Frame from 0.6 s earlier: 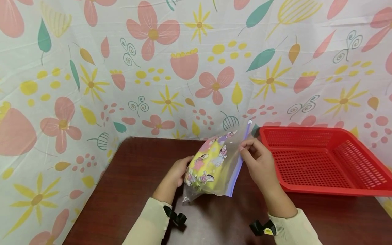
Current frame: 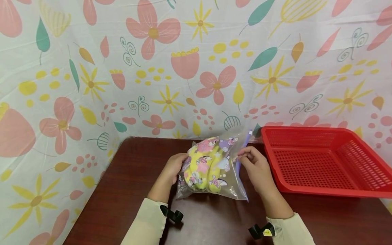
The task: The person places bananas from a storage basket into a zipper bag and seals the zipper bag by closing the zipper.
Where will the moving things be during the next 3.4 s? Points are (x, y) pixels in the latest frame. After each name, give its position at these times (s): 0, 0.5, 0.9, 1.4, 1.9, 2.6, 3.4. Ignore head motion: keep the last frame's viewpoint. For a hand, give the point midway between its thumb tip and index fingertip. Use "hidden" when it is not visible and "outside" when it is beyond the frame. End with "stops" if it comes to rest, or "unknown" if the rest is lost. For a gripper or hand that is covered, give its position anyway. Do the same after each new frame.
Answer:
clear zipper bag of bananas: (213, 167) (217, 173) (221, 175) (219, 174) stops
right hand: (246, 154) (249, 162) (253, 164) (254, 163) (254, 163) (246, 164) unknown

